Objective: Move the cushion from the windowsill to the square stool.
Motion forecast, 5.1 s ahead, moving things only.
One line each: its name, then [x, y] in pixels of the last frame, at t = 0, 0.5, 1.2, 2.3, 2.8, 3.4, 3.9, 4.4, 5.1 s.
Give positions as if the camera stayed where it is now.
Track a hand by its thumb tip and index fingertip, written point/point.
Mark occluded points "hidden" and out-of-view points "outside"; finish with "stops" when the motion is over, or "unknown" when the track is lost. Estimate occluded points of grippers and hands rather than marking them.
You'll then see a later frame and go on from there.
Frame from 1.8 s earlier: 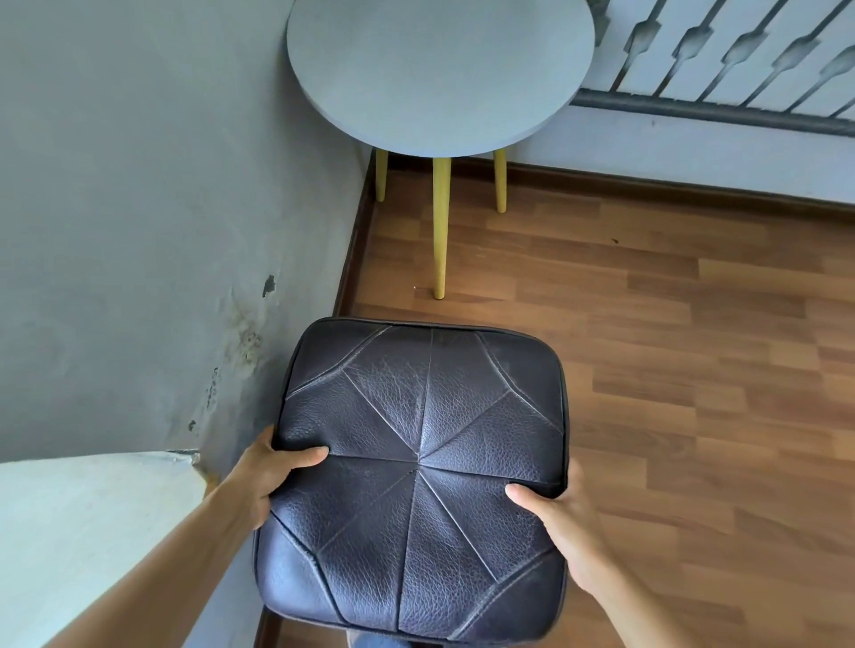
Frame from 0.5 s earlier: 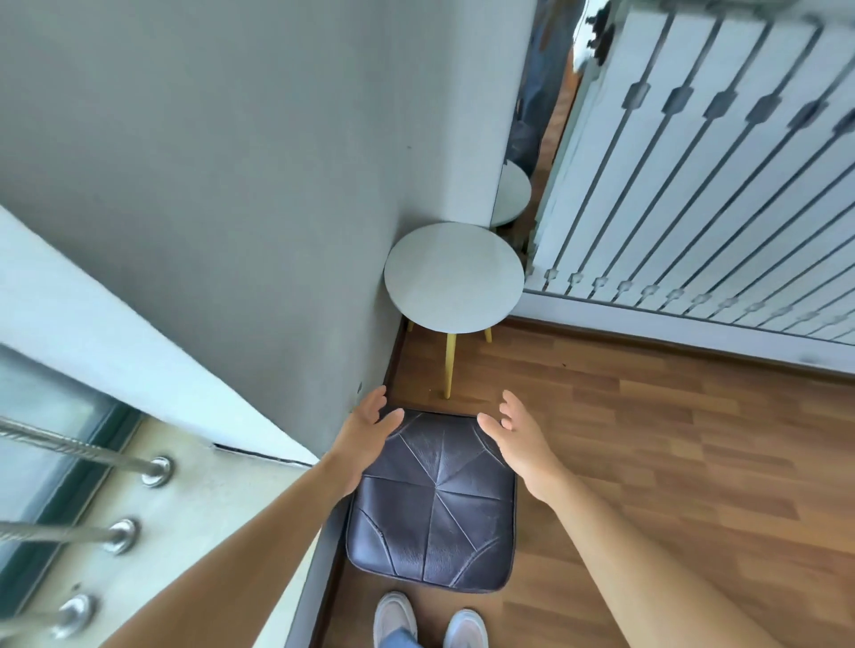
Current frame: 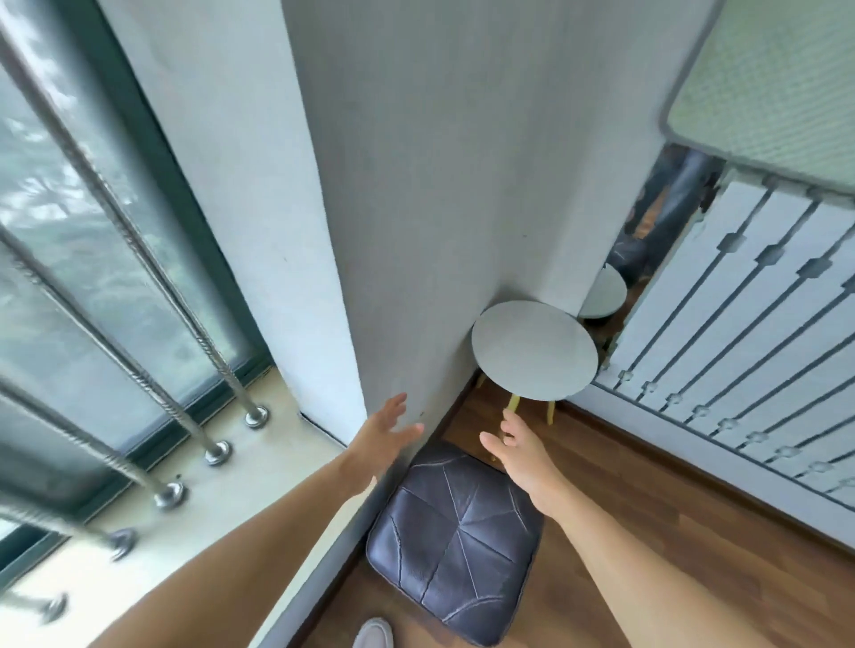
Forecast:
left hand: [422, 427]/[407, 396] [148, 574]/[116, 537] unknown
right hand: [481, 434]/[503, 408] [234, 511]/[261, 458] unknown

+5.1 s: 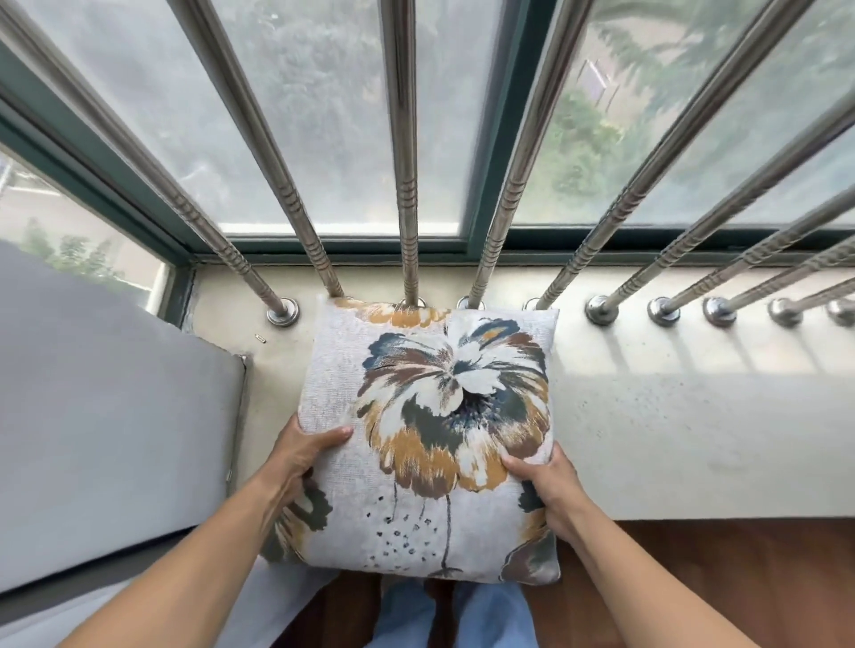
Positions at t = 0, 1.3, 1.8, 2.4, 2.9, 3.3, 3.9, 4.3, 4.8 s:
floral cushion: [427, 441] outside outside outside outside outside outside outside outside
left hand: [362, 434]/[338, 410] outside outside outside outside outside outside outside outside
right hand: [502, 466]/[522, 442] outside outside outside outside outside outside outside outside

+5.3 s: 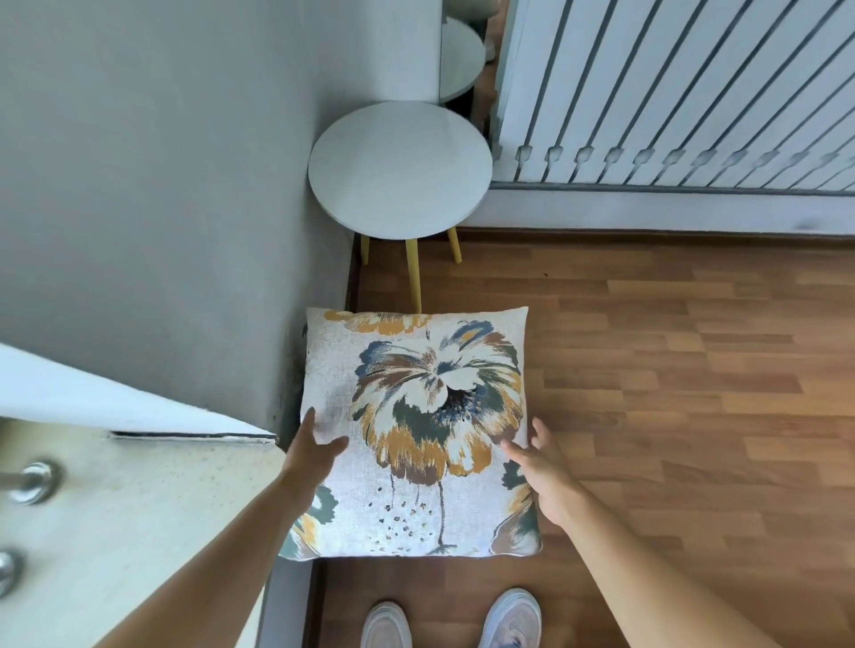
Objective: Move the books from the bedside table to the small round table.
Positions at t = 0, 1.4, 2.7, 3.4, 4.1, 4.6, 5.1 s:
floral cushion: [417, 433] outside hidden hidden hidden hidden hidden
left hand: [346, 436]/[315, 403] outside outside outside outside outside unknown

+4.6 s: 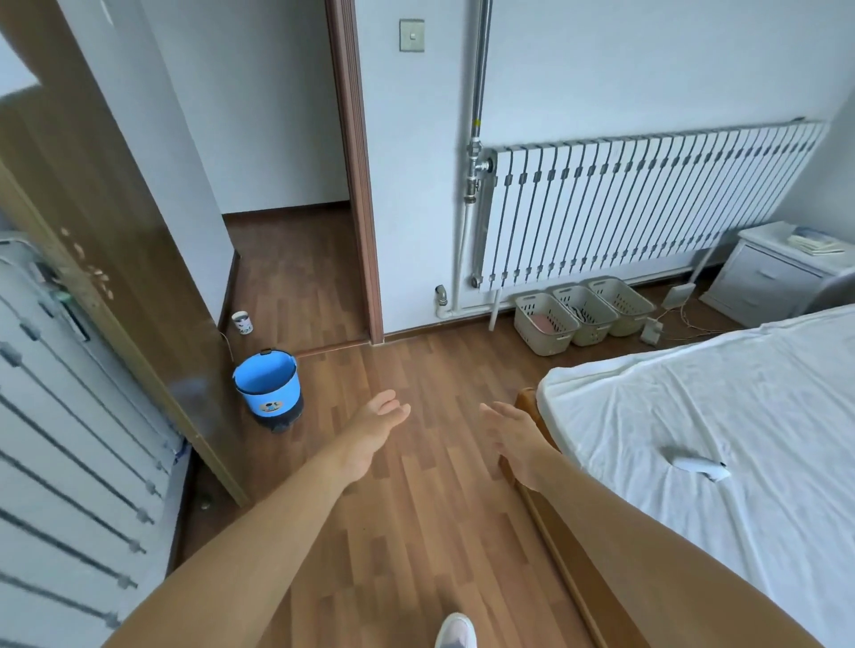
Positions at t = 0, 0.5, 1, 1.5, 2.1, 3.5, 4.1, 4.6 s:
left hand: [406, 403]/[397, 391] [450, 303]/[440, 301] [467, 243]/[462, 244] [500, 216]/[500, 217] [569, 191]/[569, 193] [721, 175]/[723, 178] [774, 178]/[773, 182] [813, 173]/[809, 178]
right hand: [492, 409]/[481, 414] [500, 304]/[506, 314] [509, 254]/[515, 265] [533, 230]/[539, 242] [599, 202]/[607, 217] [745, 185]/[747, 191] [801, 186]/[801, 195] [838, 184]/[836, 189]

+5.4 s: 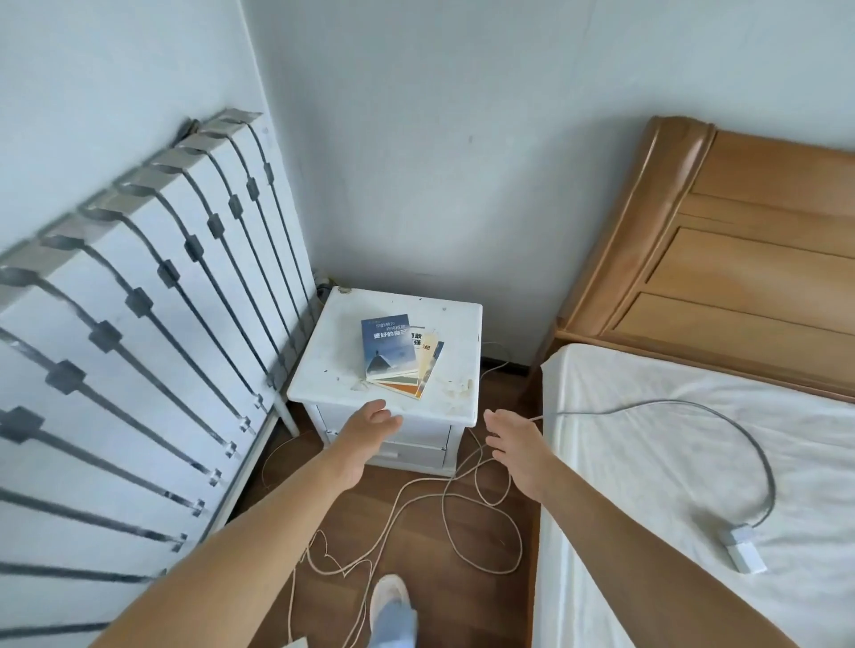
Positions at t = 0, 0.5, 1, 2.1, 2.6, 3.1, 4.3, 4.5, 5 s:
stack of books with blue cover: [398, 354] [398, 354] [395, 351] [419, 357] [414, 353] [414, 348] [327, 301] [283, 324] [76, 553]
left hand: [402, 417]/[387, 402] [373, 348]/[355, 351] [383, 351]/[377, 349] [408, 356]/[398, 341] [405, 362]/[394, 344] [405, 351]/[396, 336] [305, 293]/[307, 301] [257, 326]/[262, 334] [21, 584]/[43, 583]
right hand: [482, 414]/[486, 418] [443, 356]/[447, 362] [429, 362]/[435, 367] [426, 356]/[435, 338] [420, 361]/[425, 340] [419, 351]/[423, 335] [331, 284]/[329, 289] [284, 309]/[283, 313] [74, 529]/[89, 521]

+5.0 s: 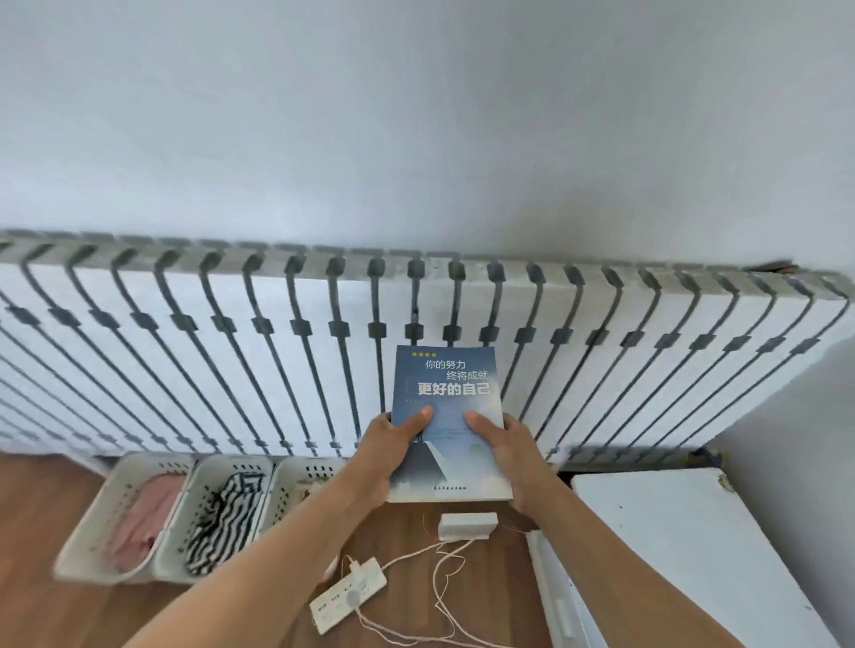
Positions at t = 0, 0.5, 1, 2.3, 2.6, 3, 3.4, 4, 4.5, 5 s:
stack of books with blue cover: [448, 422] [178, 463] outside outside outside outside outside outside hidden hidden
left hand: [432, 410]/[430, 415] [137, 462]/[152, 462] outside outside outside outside outside unknown
right hand: [463, 416]/[465, 417] [181, 449]/[196, 449] outside outside outside outside outside outside unknown

